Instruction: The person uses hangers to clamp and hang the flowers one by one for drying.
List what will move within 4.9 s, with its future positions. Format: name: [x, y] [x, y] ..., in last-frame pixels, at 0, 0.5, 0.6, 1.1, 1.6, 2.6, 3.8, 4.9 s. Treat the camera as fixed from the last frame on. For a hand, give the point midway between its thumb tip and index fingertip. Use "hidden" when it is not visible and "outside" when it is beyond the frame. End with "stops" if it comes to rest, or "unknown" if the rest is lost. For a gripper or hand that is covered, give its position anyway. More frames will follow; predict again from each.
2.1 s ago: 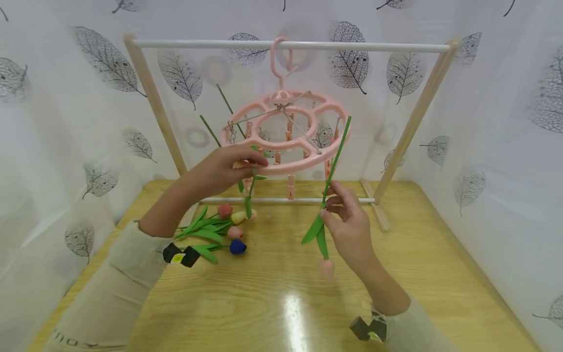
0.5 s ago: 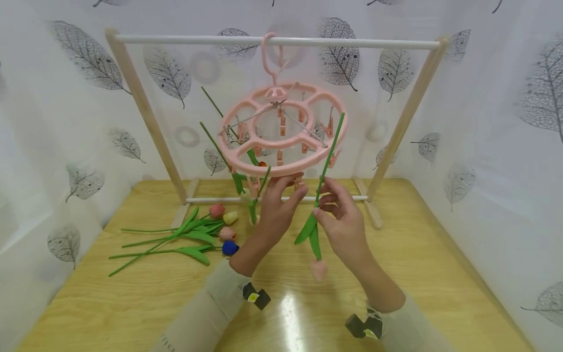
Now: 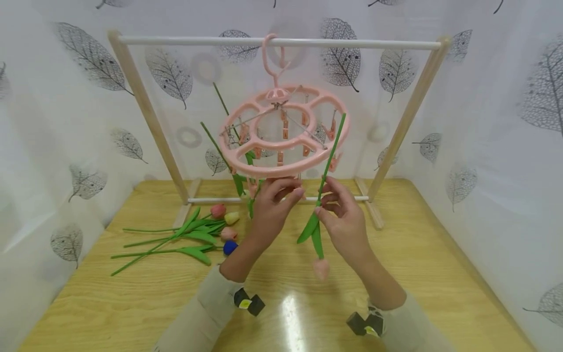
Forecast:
pale pink tulip: [318, 203] [315, 203] [315, 203] [314, 201] [311, 200] [295, 196] [290, 195] [290, 195]
left hand: [301, 188] [298, 186] [298, 186] [297, 188] [296, 188] [292, 182] [285, 197] [205, 235]
right hand: [318, 194] [317, 193] [317, 193] [316, 193] [314, 193] [311, 195] [327, 184] [348, 133]

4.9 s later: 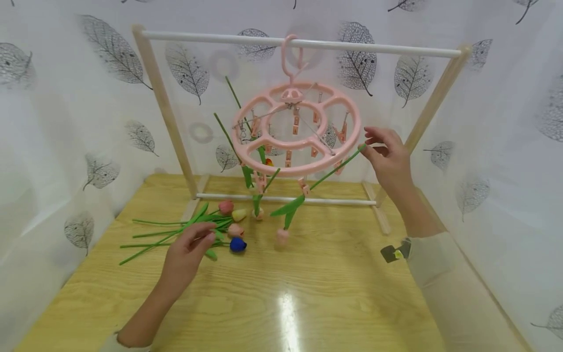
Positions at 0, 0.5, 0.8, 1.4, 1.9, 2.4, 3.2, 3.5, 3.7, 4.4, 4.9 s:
deep pink tulip: [186, 228] [186, 228] [186, 228] [186, 227] [186, 229] [181, 232] [240, 249] [262, 247] [278, 247] [306, 233] [305, 234]
left hand: [215, 231] [198, 234] [179, 229] [168, 234] [170, 236] [163, 240] [223, 254] [246, 253] [263, 251] [292, 238] [291, 237]
right hand: [362, 136] [355, 140] [347, 148] [341, 156] [338, 155] [338, 156] [360, 139] [412, 136] [421, 153] [297, 224] [295, 230]

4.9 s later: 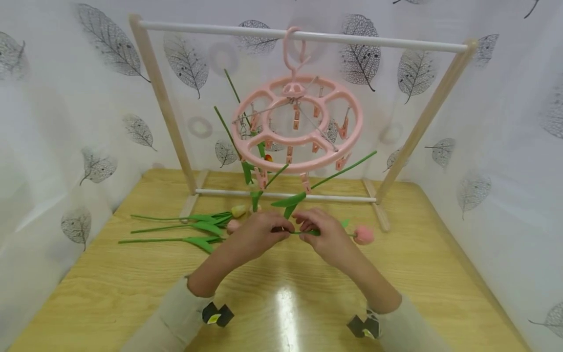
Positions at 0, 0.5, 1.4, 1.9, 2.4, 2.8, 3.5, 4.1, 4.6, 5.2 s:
deep pink tulip: [306, 233] [306, 228] [321, 233] [322, 228] [311, 226] [308, 227] [296, 220] [298, 220] [301, 224] [296, 222]
left hand: [291, 234] [277, 211] [287, 219] [300, 224] [310, 224] [310, 224] [300, 214] [302, 216] [304, 220] [298, 218]
right hand: [295, 227] [300, 222] [312, 219] [315, 212] [314, 211] [311, 212] [379, 162] [371, 123] [351, 142] [319, 160]

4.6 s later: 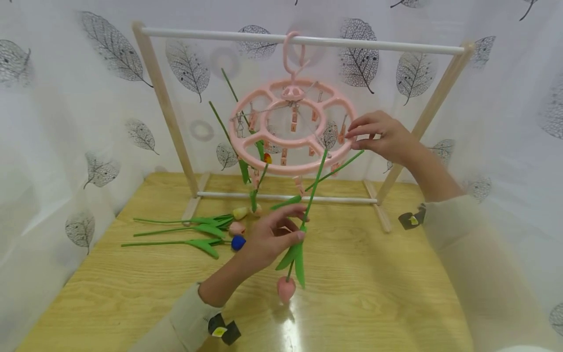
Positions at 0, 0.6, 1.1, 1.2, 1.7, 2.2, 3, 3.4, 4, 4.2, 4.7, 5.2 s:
deep pink tulip: [303, 225] [298, 223] [281, 211] [280, 210] [277, 207] [286, 216] [301, 227] [301, 227] [311, 210] [311, 204] [302, 200] [299, 201]
left hand: [305, 221] [300, 219] [282, 209] [281, 209] [279, 205] [290, 215] [307, 224] [307, 224] [316, 203] [315, 196] [311, 188] [310, 189]
right hand: [351, 143] [320, 162] [294, 164] [289, 163] [287, 160] [304, 148] [320, 173] [312, 171] [309, 176] stops

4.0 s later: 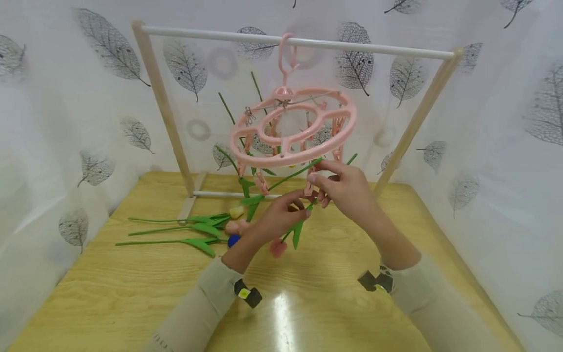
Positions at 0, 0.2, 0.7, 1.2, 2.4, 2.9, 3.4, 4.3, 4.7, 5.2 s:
deep pink tulip: [308, 208] [308, 203] [299, 198] [295, 199] [292, 198] [291, 197] [294, 196] [297, 194] stops
left hand: [313, 202] [313, 195] [309, 187] [308, 188] [304, 190] [301, 187] [301, 189] [297, 190] [288, 200] [242, 218]
right hand: [307, 175] [309, 176] [306, 174] [306, 175] [300, 175] [297, 176] [325, 165] [345, 132] [345, 132] [344, 136]

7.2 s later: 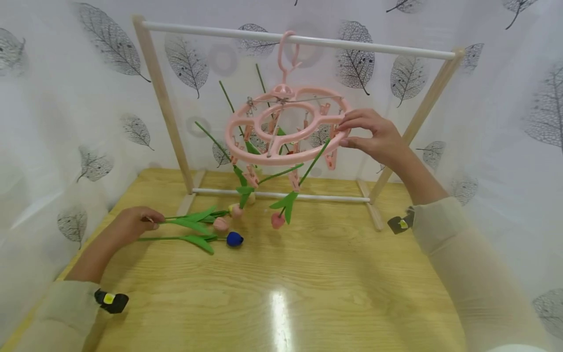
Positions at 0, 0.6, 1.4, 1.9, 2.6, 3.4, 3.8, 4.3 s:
peach pink tulip: [176, 222] [178, 227] [248, 238] [283, 220] [302, 215] [306, 216] [301, 216] [294, 225]
left hand: [160, 224] [163, 230] [235, 241] [269, 226] [291, 224] [273, 215] [271, 210] [248, 177]
right hand: [340, 137] [340, 138] [343, 136] [358, 164] [292, 213] [297, 212] [291, 218] [287, 225]

